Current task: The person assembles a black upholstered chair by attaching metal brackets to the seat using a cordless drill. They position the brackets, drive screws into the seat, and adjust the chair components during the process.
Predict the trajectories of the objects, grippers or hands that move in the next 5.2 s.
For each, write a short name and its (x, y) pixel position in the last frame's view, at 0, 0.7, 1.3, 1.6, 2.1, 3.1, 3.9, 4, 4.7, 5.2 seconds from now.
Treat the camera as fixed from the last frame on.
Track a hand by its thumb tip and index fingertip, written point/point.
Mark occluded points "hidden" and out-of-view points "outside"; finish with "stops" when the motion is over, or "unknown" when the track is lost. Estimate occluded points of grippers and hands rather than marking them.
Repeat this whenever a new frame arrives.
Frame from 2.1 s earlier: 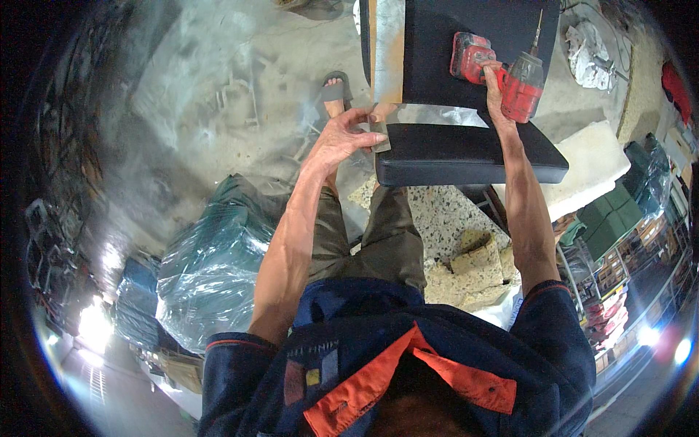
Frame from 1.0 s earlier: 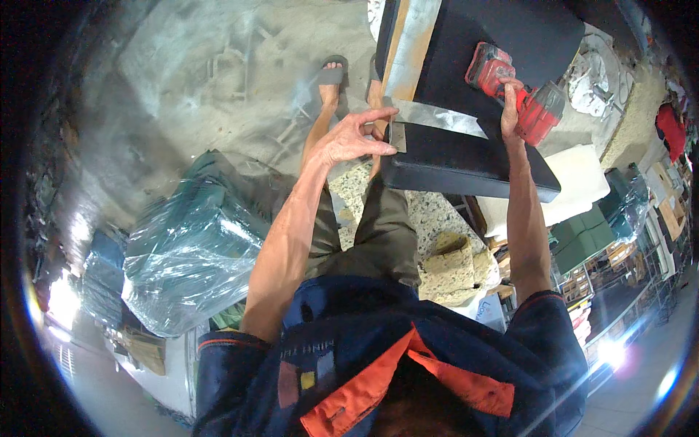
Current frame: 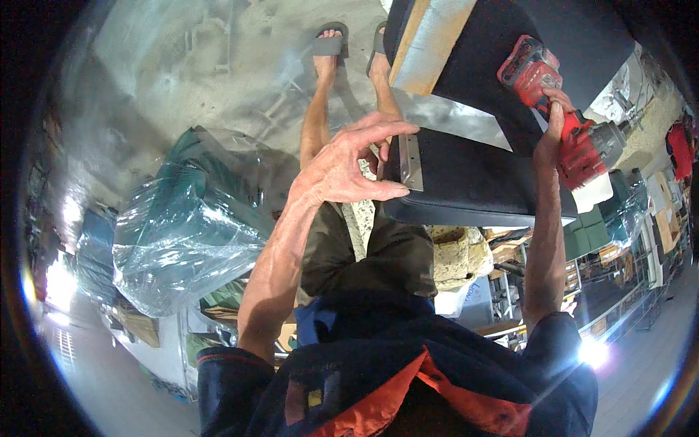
red cordless drill: (562, 120) (565, 119) (564, 118) (564, 118) (564, 124) (565, 124) (573, 124) (577, 125) (595, 150) (590, 140)
small metal bracket: (411, 161) (410, 162) (411, 160) (410, 162) (403, 163) (404, 164) (414, 166) (413, 165) (420, 170) (423, 170)
left hand: (401, 196)/(417, 133) (405, 191)/(416, 130) (400, 181)/(413, 131) (398, 188)/(413, 130) (390, 192)/(404, 132) (396, 192)/(395, 126) (400, 194)/(404, 129) (401, 195)/(403, 129) (408, 197)/(409, 140) (412, 198)/(412, 144)
right hand: (558, 103)/(547, 90) (561, 103)/(548, 90) (561, 103)/(549, 91) (558, 102)/(547, 89) (548, 105)/(551, 107) (554, 107)/(553, 105) (567, 109)/(561, 97) (571, 112)/(565, 101) (578, 152)/(586, 123) (568, 149)/(579, 118)

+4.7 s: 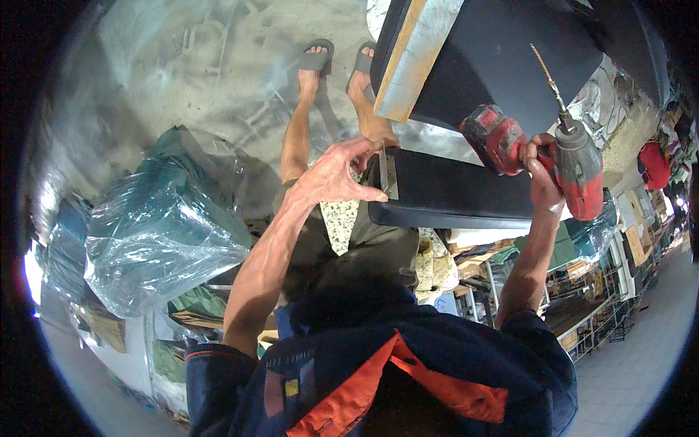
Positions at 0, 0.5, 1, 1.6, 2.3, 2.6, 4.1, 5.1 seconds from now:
red cordless drill: (546, 157) (543, 151) (513, 134) (485, 123) (474, 116) (466, 113) (455, 110) (459, 107)
left hand: (378, 198)/(381, 149) (381, 199)/(383, 153) (379, 197)/(387, 143) (375, 196)/(385, 144) (374, 196)/(383, 145) (374, 195)/(381, 143) (372, 192)/(369, 128) (369, 179)/(381, 151)
right hand: (530, 160)/(539, 135) (523, 159)/(534, 133) (507, 154)/(507, 117) (494, 149)/(479, 125) (481, 145)/(462, 132) (474, 138)/(459, 127) (466, 136)/(470, 128) (478, 134)/(471, 128)

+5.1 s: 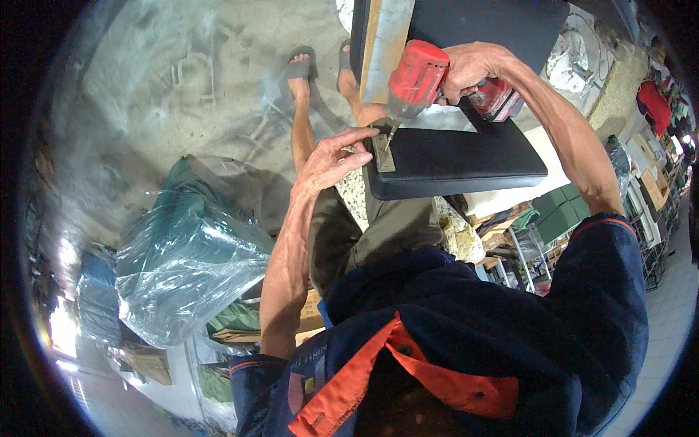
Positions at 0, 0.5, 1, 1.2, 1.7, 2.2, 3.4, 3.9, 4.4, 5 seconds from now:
red cordless drill: (435, 81) (436, 82) (438, 81) (438, 80) (436, 79) (432, 76) (434, 86) (430, 88) (430, 93) (420, 96)
left hand: (368, 163)/(374, 136) (376, 169)/(375, 132) stops
right hand: (457, 101)/(450, 97) (460, 101)/(451, 97) (462, 100)/(453, 99) (463, 103)/(456, 95) (459, 99)/(448, 96) (456, 96)/(448, 91) (457, 107)/(459, 97) (455, 108)/(453, 100) (454, 113)/(449, 106) (444, 114)/(443, 104)

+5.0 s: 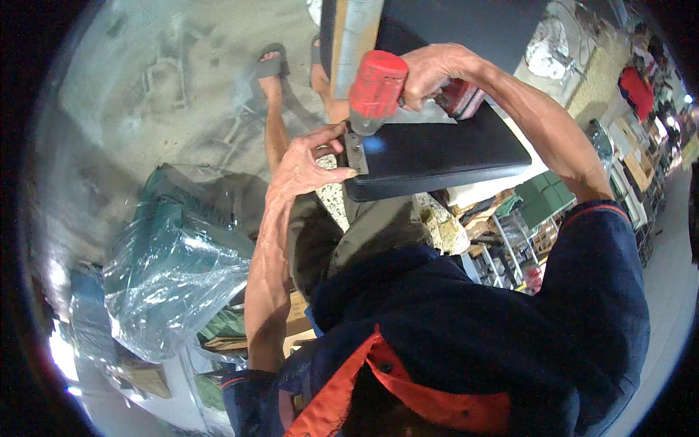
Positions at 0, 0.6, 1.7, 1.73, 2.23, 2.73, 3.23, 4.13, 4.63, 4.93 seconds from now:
red cordless drill: (393, 88) (389, 87) (390, 93) (389, 93) (395, 88) (396, 87) (397, 89) (407, 83) (402, 89) (401, 85)
left hand: (352, 173)/(344, 129) (332, 169)/(337, 126) (347, 179)/(344, 134) (347, 179)/(343, 134) (339, 166)/(343, 128) (348, 173)/(337, 116) (352, 172)/(332, 118) (360, 171)/(343, 119) (363, 174)/(346, 130) (358, 174)/(341, 126)
right hand: (420, 106)/(419, 96) (419, 108)/(416, 95) (418, 115)/(419, 104) (418, 115)/(419, 104) (423, 109)/(422, 100) (424, 108)/(421, 98) (421, 107)/(421, 98) (430, 108)/(413, 99) (408, 120)/(403, 106) (410, 113)/(412, 99)

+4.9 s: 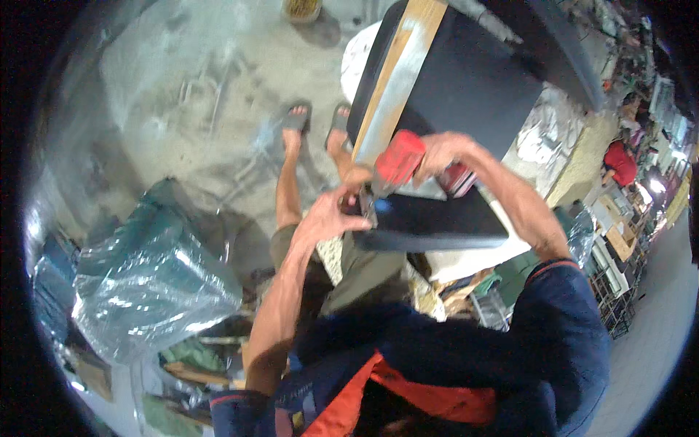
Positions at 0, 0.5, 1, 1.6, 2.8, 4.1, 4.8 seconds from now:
red cordless drill: (412, 162) (417, 160) (418, 162) (417, 163) (431, 150) (421, 149) (421, 150)
left hand: (365, 230)/(356, 188) (364, 228)/(360, 182) (368, 228)/(366, 190) (367, 230)/(365, 195) (372, 221)/(373, 184) (366, 229)/(359, 184) (364, 230)/(358, 186)
right hand: (415, 186)/(419, 174) (422, 188)/(426, 178) (422, 186)/(429, 177) (423, 187)/(429, 177) (432, 178)/(442, 167) (424, 174)/(427, 167) (425, 176)/(429, 168)

